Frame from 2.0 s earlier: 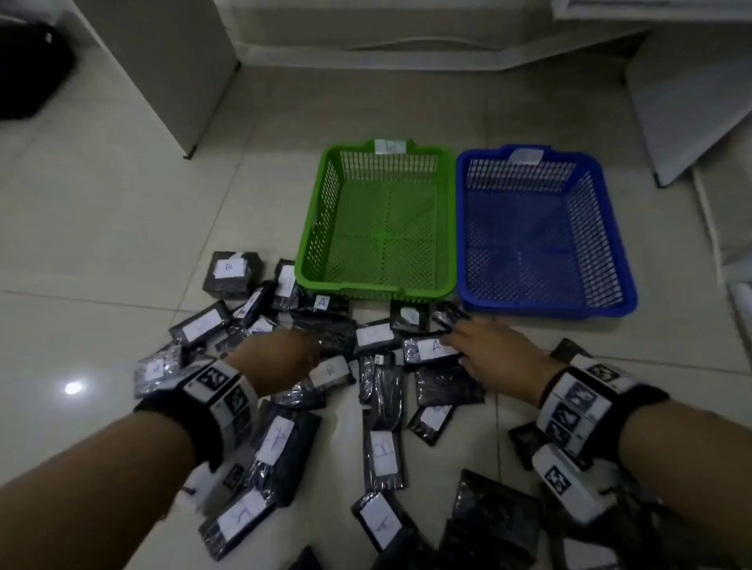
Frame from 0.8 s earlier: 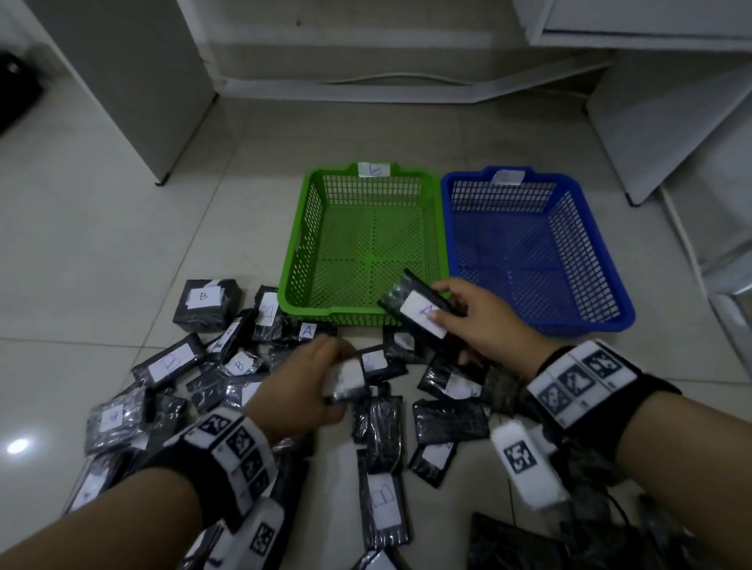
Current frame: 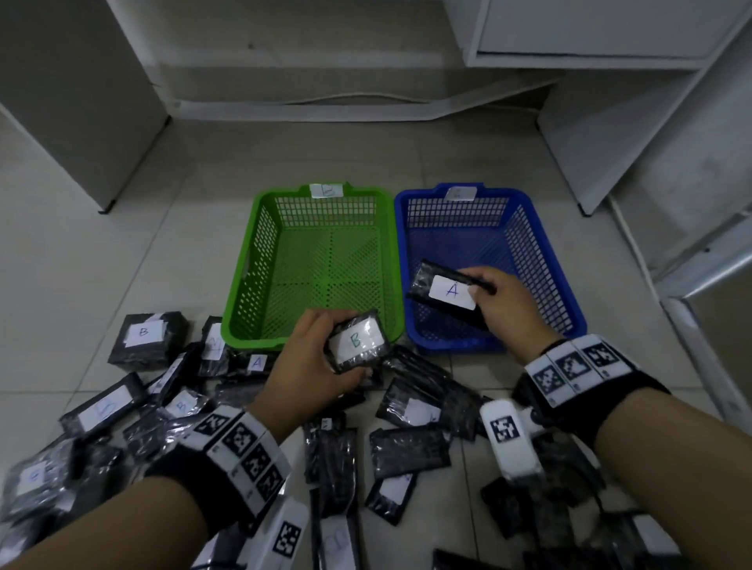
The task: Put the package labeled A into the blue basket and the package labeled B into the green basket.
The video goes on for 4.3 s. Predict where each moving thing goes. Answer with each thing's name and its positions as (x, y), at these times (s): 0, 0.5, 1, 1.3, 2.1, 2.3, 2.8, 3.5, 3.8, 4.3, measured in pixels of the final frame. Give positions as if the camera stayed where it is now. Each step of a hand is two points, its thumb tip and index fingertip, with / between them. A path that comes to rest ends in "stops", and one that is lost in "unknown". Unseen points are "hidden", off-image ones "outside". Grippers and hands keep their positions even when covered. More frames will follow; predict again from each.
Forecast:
black package labeled A: (450, 291) (448, 330) (453, 328) stops
small black package labeled B: (357, 341) (343, 304) (346, 326) (338, 325) stops
small black package labeled B: (359, 367) (359, 367) (359, 367) (359, 367) (372, 359) (391, 339) (397, 315) (295, 322) (284, 329) (283, 326)
black package labeled B: (328, 392) (328, 392) (328, 392) (328, 392) (329, 391) (331, 390) (308, 362) (239, 287) (244, 291) (298, 292)
left hand: (366, 372)/(355, 315) (349, 328)/(336, 282) (333, 331)/(338, 309) (320, 324)/(329, 314) (317, 403)/(323, 368) (317, 401)/(319, 370) (302, 354)/(309, 340) (230, 306)/(224, 276) (233, 305)/(226, 284) (262, 345)/(232, 283)
right hand: (472, 285)/(459, 274) (462, 322)/(452, 317) (450, 352)/(433, 353) (397, 379)/(375, 371) (377, 359)/(385, 347) (394, 339)/(397, 334) (402, 315)/(406, 317) (302, 316)/(302, 307) (307, 314)/(300, 316) (319, 296)/(319, 296)

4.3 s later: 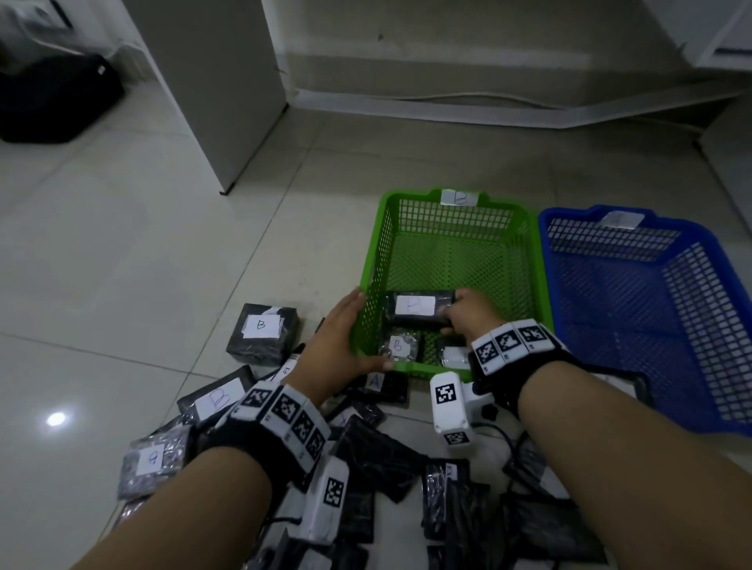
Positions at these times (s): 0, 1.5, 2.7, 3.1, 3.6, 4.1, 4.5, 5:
black package labeled A: hidden (398, 390) (605, 348) (604, 342) (605, 346) stops
black package labeled B: (468, 521) (468, 521) (468, 521) (511, 520) (602, 370) (613, 374) (489, 306) (471, 321)
left hand: (393, 367)/(364, 291) (379, 419)/(374, 377) (502, 537)/(502, 490) (508, 517)/(511, 490) (583, 385)/(584, 360) (605, 392)/(595, 348) (475, 315)/(473, 291) (454, 331)/(449, 317)
right hand: (439, 315)/(437, 315) (415, 411)/(414, 392) (629, 346)/(632, 340) (626, 348)/(626, 343) (633, 343)/(622, 347) (645, 384)/(640, 368) (612, 362)/(602, 346) (586, 465)/(573, 459)

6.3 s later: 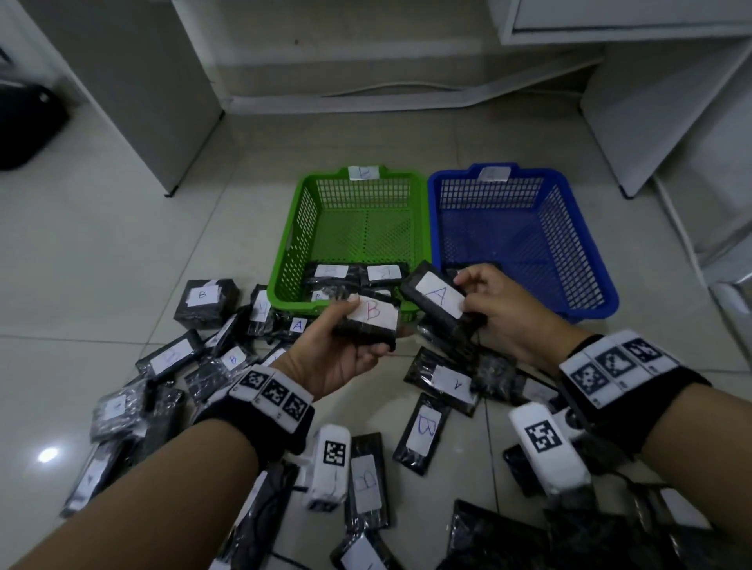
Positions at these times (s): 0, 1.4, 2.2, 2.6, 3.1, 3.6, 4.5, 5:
black package labeled B: (370, 317) (393, 283) stops
black package labeled A: (438, 296) (525, 257) (544, 281) stops
black package labeled A: (444, 380) (444, 380) (444, 380) (454, 387) (405, 367) (366, 313) (395, 281) (480, 252)
small black package labeled B: (495, 375) (495, 375) (495, 375) (488, 378) (477, 328) (450, 306) hidden hidden
left hand: (359, 294)/(393, 319) (378, 277)/(376, 265) (418, 318)/(418, 310) (432, 396)/(447, 366) (394, 366)/(411, 359) (350, 309)/(375, 284) (382, 265)/(386, 249) (448, 317)/(449, 301)
right hand: (457, 306)/(454, 287) (540, 268)/(545, 252) (530, 311)/(518, 307) (485, 407)/(478, 362) (489, 311)/(476, 312) (464, 298)/(456, 293) (429, 252)/(427, 255) (504, 261)/(504, 256)

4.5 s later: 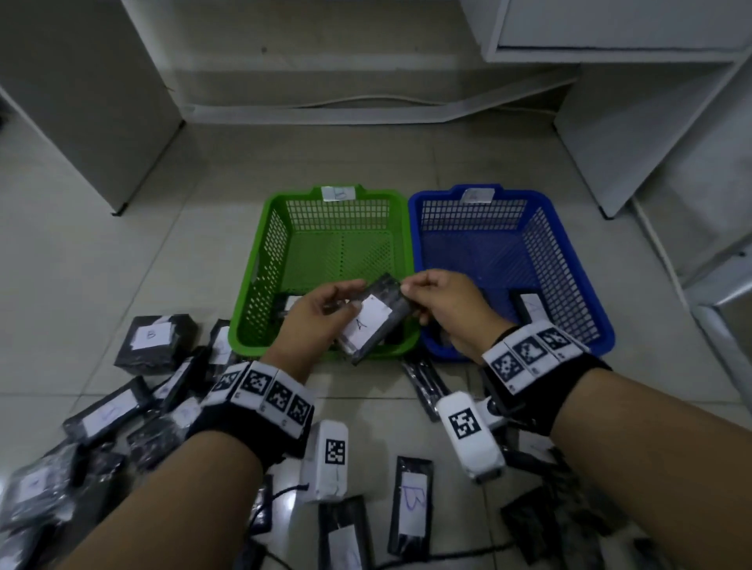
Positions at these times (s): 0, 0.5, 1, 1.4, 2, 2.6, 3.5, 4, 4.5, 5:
black package labeled A: (374, 317) (462, 278) (453, 275) stops
narrow black package labeled B: (425, 382) (425, 382) (425, 382) (454, 405) (402, 374) (330, 282) (339, 282) stops
black package labeled A: (529, 446) (529, 446) (529, 446) (519, 444) (478, 399) (457, 327) (455, 255) (453, 249) stops
shiny black package labeled A: hidden hidden hidden hidden hidden hidden hidden hidden (610, 464) (599, 451)
left hand: (359, 302)/(362, 282) (433, 356)/(434, 338) (433, 414)/(444, 398) (452, 410)/(464, 395) (399, 356)/(409, 350) (334, 290)/(317, 270) (408, 291)/(403, 270) (431, 316)/(421, 284) (443, 339)/(442, 323) (566, 496)/(550, 479)
right hand: (412, 285)/(409, 288) (489, 287)/(488, 281) (546, 339)/(526, 336) (517, 463)/(506, 416) (471, 363)/(473, 364) (459, 319)/(449, 303) (470, 271)/(470, 259) (465, 271)/(459, 258) (565, 373)/(556, 369) (596, 470)/(611, 452)

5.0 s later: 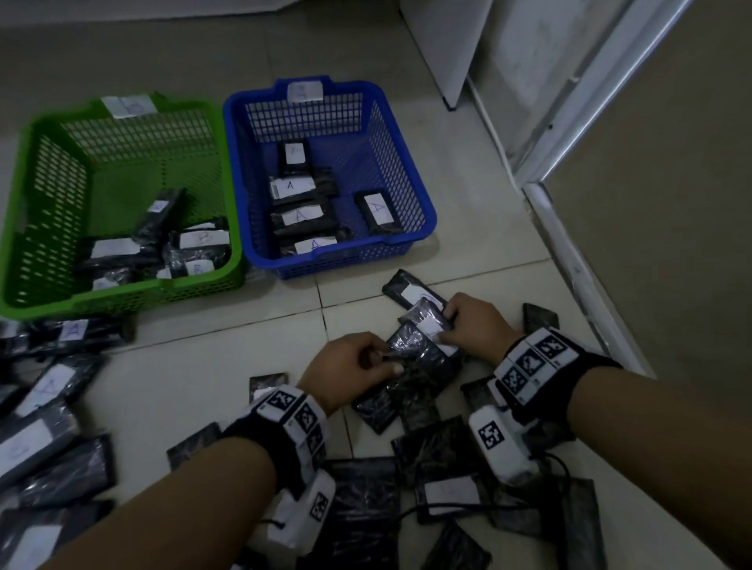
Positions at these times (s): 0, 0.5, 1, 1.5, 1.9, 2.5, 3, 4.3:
shiny black package labeled A: (430, 323) (401, 276) (344, 261) (360, 179) (364, 216) (359, 213) stops
shiny black package labeled A: (408, 343) (353, 312) (288, 304) (283, 211) (310, 210) (334, 227) (327, 231) (327, 231)
black package labeled B: (414, 291) hidden hidden hidden hidden (416, 297) (444, 282) (321, 197)
black package labeled A: hidden (416, 349) (416, 349) (416, 349) (416, 349) (416, 349) (430, 353) (245, 221)
left hand: (401, 367)/(391, 358) (328, 300)/(338, 298) (264, 331)/(264, 289) (267, 222)/(250, 195) (290, 213)/(279, 189) (321, 247)/(332, 236) (403, 360)/(418, 328) (240, 239)/(217, 200)
right hand: (434, 340)/(446, 322) (404, 268)/(407, 268) (358, 256)/(350, 251) (372, 183)/(376, 196) (385, 211)/(389, 215) (430, 310)/(434, 296) (457, 293)/(457, 288) (342, 200)/(332, 206)

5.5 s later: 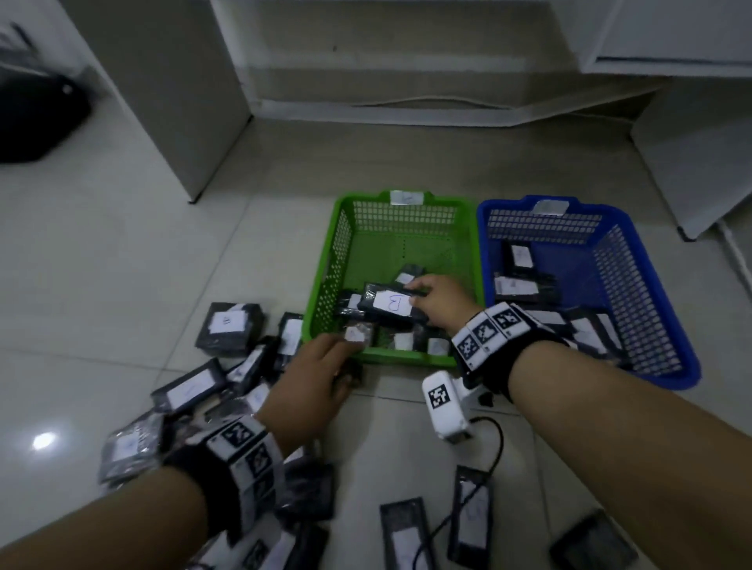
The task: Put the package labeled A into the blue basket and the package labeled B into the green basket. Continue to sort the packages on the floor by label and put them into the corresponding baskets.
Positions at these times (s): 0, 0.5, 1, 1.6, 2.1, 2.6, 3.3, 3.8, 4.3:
black package labeled B: (394, 303) (362, 314) (362, 314) (362, 314) hidden hidden hidden hidden hidden
large black package labeled B: hidden (280, 454) (247, 447) (290, 336) (400, 304) (395, 308) (395, 308) (395, 308) hidden
black package labeled A: (307, 406) (307, 406) (306, 411) (338, 389) (481, 339) (536, 304) (546, 322) stops
long black package labeled B: (407, 541) (407, 541) (407, 541) (407, 541) (407, 541) (407, 541) (412, 562) (418, 493) (373, 308)
slim black package labeled B: (472, 516) (472, 516) (472, 516) (472, 516) (472, 516) (472, 516) (474, 518) (474, 499) (451, 348)
left hand: (345, 381)/(360, 350) (286, 451)/(286, 415) (244, 485)/(245, 418) (264, 351)/(259, 336) (380, 323)/(370, 300) (448, 367)/(447, 359) (402, 537)/(440, 515) (402, 510)/(412, 484) (348, 323)/(348, 303)
right hand: (409, 301)/(405, 293) (358, 350)/(343, 349) (324, 420)/(299, 389) (351, 386)/(347, 366) (510, 335)/(524, 323) (564, 322)/(568, 304) (471, 501)/(481, 457) (469, 481)/(484, 462) (479, 330)/(481, 336)

